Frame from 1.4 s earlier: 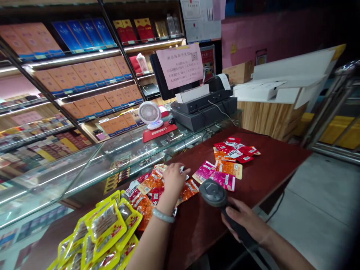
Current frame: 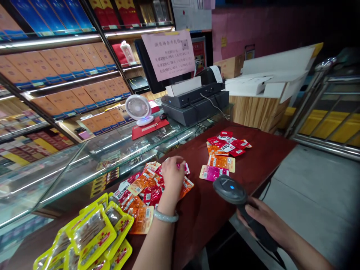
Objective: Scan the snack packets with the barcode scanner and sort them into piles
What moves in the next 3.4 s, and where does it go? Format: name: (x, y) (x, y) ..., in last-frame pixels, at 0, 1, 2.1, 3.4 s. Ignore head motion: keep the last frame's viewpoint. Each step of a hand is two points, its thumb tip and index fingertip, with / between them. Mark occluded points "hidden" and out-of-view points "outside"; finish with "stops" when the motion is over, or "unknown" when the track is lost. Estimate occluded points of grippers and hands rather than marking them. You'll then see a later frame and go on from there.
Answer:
gray handheld barcode scanner: (237, 197) (230, 200) (231, 200) (256, 194)
magenta snack packet: (183, 168) (174, 172) (174, 172) hidden
magenta snack packet: (214, 173) (203, 163) (197, 164) (183, 165)
orange snack packet: (222, 162) (222, 162) (222, 162) (218, 171)
left hand: (182, 163)/(181, 160) (200, 163)/(198, 162) (196, 161)/(192, 163) (214, 179)/(209, 167)
right hand: (244, 205)/(241, 214) (237, 210)/(232, 216) (239, 210)/(232, 212) (265, 203)/(254, 207)

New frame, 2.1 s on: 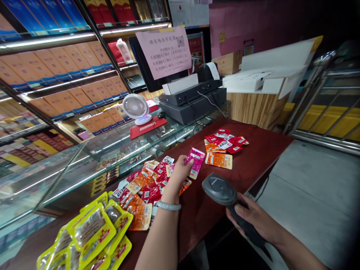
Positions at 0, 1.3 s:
gray handheld barcode scanner: (226, 197) (251, 190)
magenta snack packet: (194, 162) (181, 163)
orange snack packet: (219, 160) (215, 168)
left hand: (194, 159)/(190, 161) (211, 176)/(206, 165)
right hand: (234, 206)/(227, 207) (259, 198)/(249, 203)

